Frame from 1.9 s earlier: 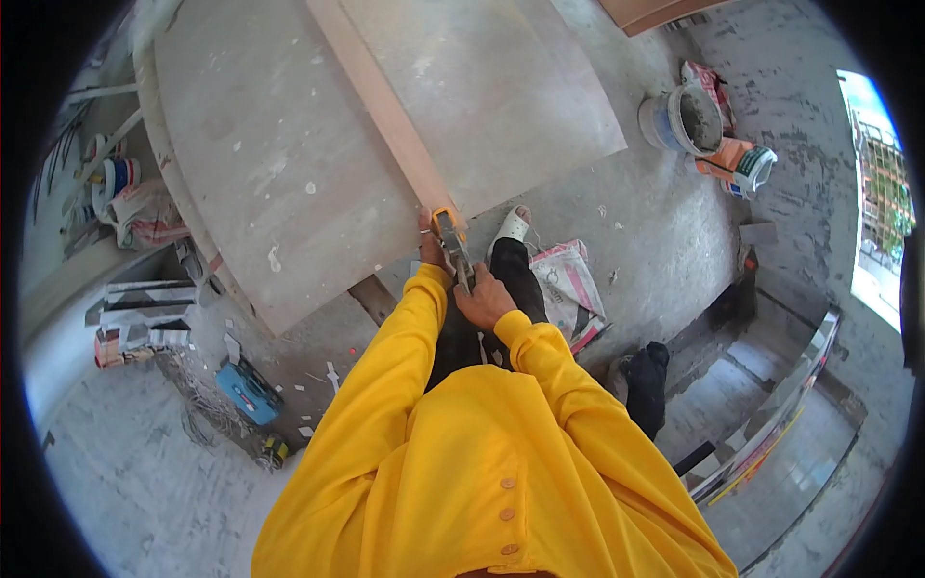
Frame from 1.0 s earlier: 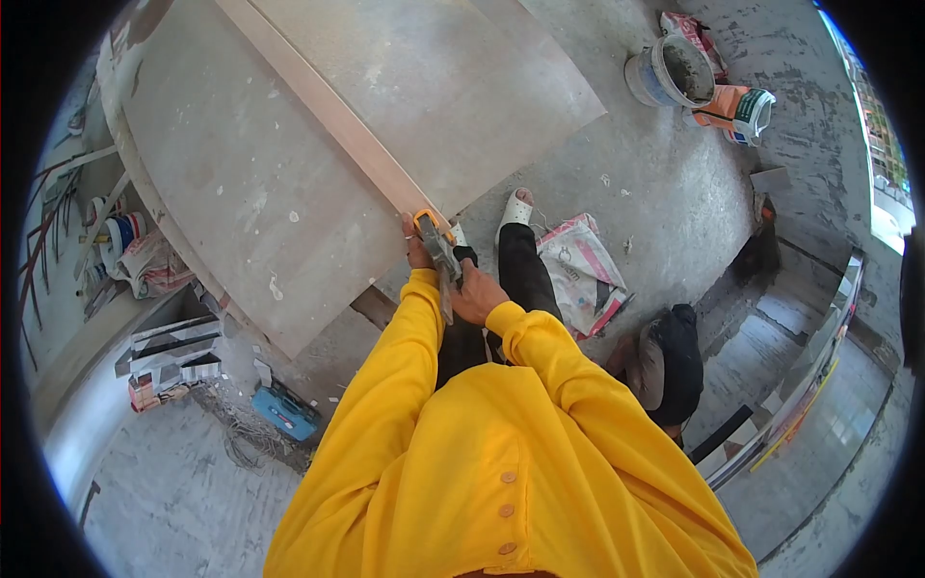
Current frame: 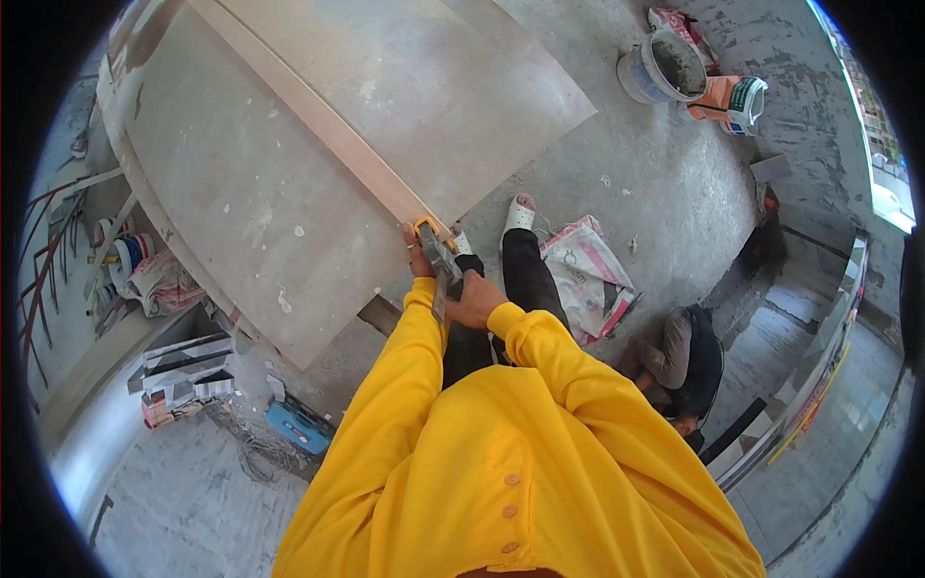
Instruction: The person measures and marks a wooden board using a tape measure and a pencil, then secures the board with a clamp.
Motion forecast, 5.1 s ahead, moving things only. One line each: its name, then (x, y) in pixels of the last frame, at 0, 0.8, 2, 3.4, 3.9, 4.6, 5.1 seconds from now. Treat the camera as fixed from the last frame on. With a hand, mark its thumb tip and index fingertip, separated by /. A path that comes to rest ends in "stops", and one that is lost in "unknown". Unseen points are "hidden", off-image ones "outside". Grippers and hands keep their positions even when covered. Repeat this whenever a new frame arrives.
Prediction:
left hand: (394, 231)/(427, 224) (395, 234)/(427, 226) (406, 239)/(434, 241) (404, 300)/(407, 299) (570, 284)/(550, 284) (534, 108)/(520, 129) outside
right hand: (445, 297)/(471, 281) (450, 296)/(471, 281) (436, 301)/(457, 293) (590, 224)/(597, 225) (703, 197)/(699, 202) (697, 72)/(698, 80) outside

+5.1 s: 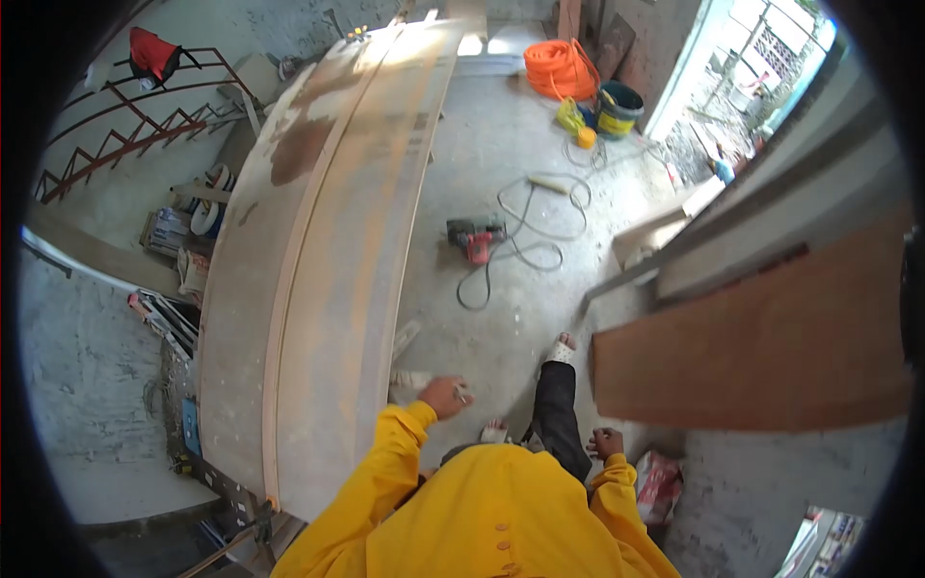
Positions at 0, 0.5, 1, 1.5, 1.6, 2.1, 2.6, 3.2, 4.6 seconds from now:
black and yellow bar clamp: (356, 36) (356, 36) (356, 36) (356, 36) (356, 36) (356, 36) (356, 36) (356, 36) (368, 20)
left hand: (471, 400)/(463, 389) (526, 222)/(511, 223) (522, 115)/(514, 117) (502, 42)/(496, 43) (502, 37)/(497, 41) (481, 14)/(475, 20) (456, 14)/(451, 18) (472, 18)/(477, 24) (437, 6)/(437, 9)
right hand: (595, 429)/(594, 431) (618, 229)/(619, 240) (616, 198)/(624, 208) (575, 90)/(577, 96) (562, 72)/(563, 77) (510, 24)/(513, 27) (469, 12)/(470, 14) (378, 37)/(375, 38) (377, 21)/(377, 21)

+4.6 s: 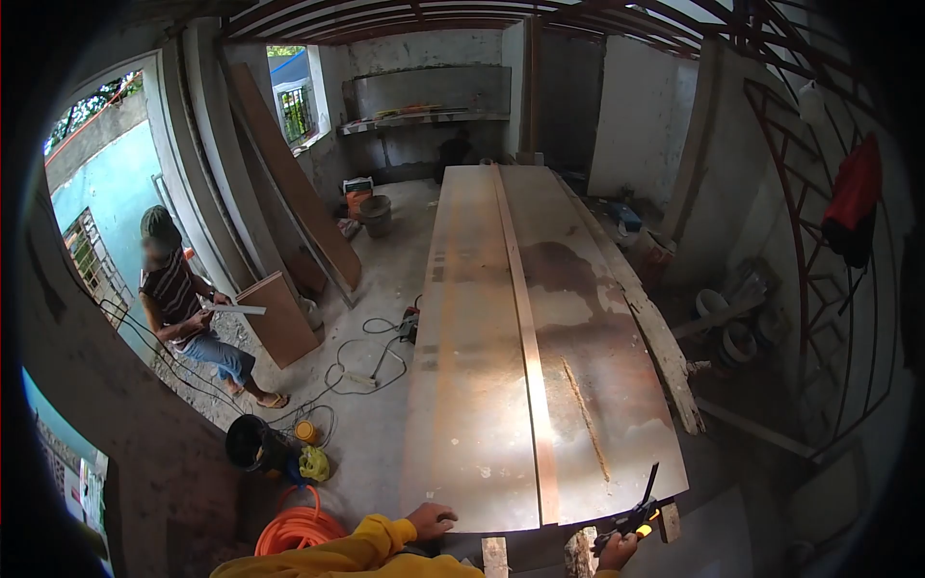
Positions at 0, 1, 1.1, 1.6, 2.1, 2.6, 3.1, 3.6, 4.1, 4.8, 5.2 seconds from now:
black and yellow bar clamp: (636, 519) (477, 507) (480, 512) (529, 574) (554, 570) (550, 575) (556, 575) (553, 574) (547, 573) (548, 571) (564, 552)
long narrow wooden board: (520, 296) (520, 296) (520, 296) (520, 296) (520, 296) (550, 406) (550, 408) (553, 418) (548, 442) stops
left hand: (452, 523)/(454, 518) (473, 469)/(494, 487) (480, 477)/(494, 492) (523, 522)/(524, 533) (533, 543)/(532, 542) (542, 501)/(571, 489) (541, 491)/(564, 489) stops
right hand: (617, 532)/(618, 536) (452, 528)/(459, 524) (459, 537)/(467, 529) outside outside outside outside outside outside outside (554, 566)/(557, 574)

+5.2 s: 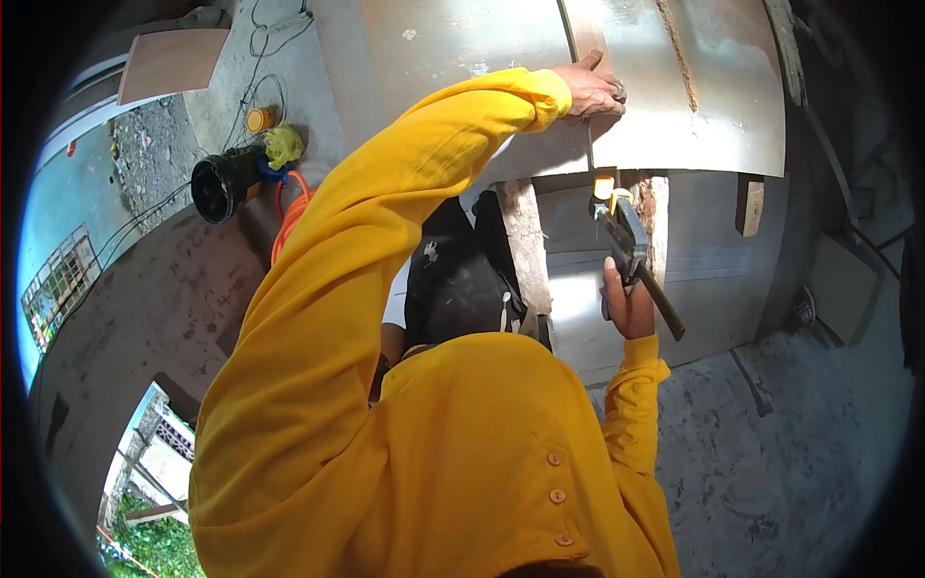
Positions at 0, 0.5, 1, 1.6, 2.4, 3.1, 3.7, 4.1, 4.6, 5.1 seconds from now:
black and yellow bar clamp: (624, 234) (626, 214) (627, 196) (624, 190) stops
left hand: (577, 108)/(617, 109) (569, 202)/(572, 203) (579, 154)/(569, 184) (583, 155)/(589, 189) (585, 154)/(594, 185) (585, 154)/(583, 185) (584, 152)/(585, 185) (583, 150)/(587, 185) (586, 152)/(581, 182) (602, 158)/(598, 185)
right hand: (610, 265)/(611, 274) (612, 244)/(611, 251) (613, 220)/(615, 219) (610, 212)/(610, 216) (607, 211)/(608, 202) (608, 221)/(615, 215) (613, 231)/(626, 227) (602, 236)/(623, 220) (599, 231)/(619, 222) (597, 238)/(621, 213)

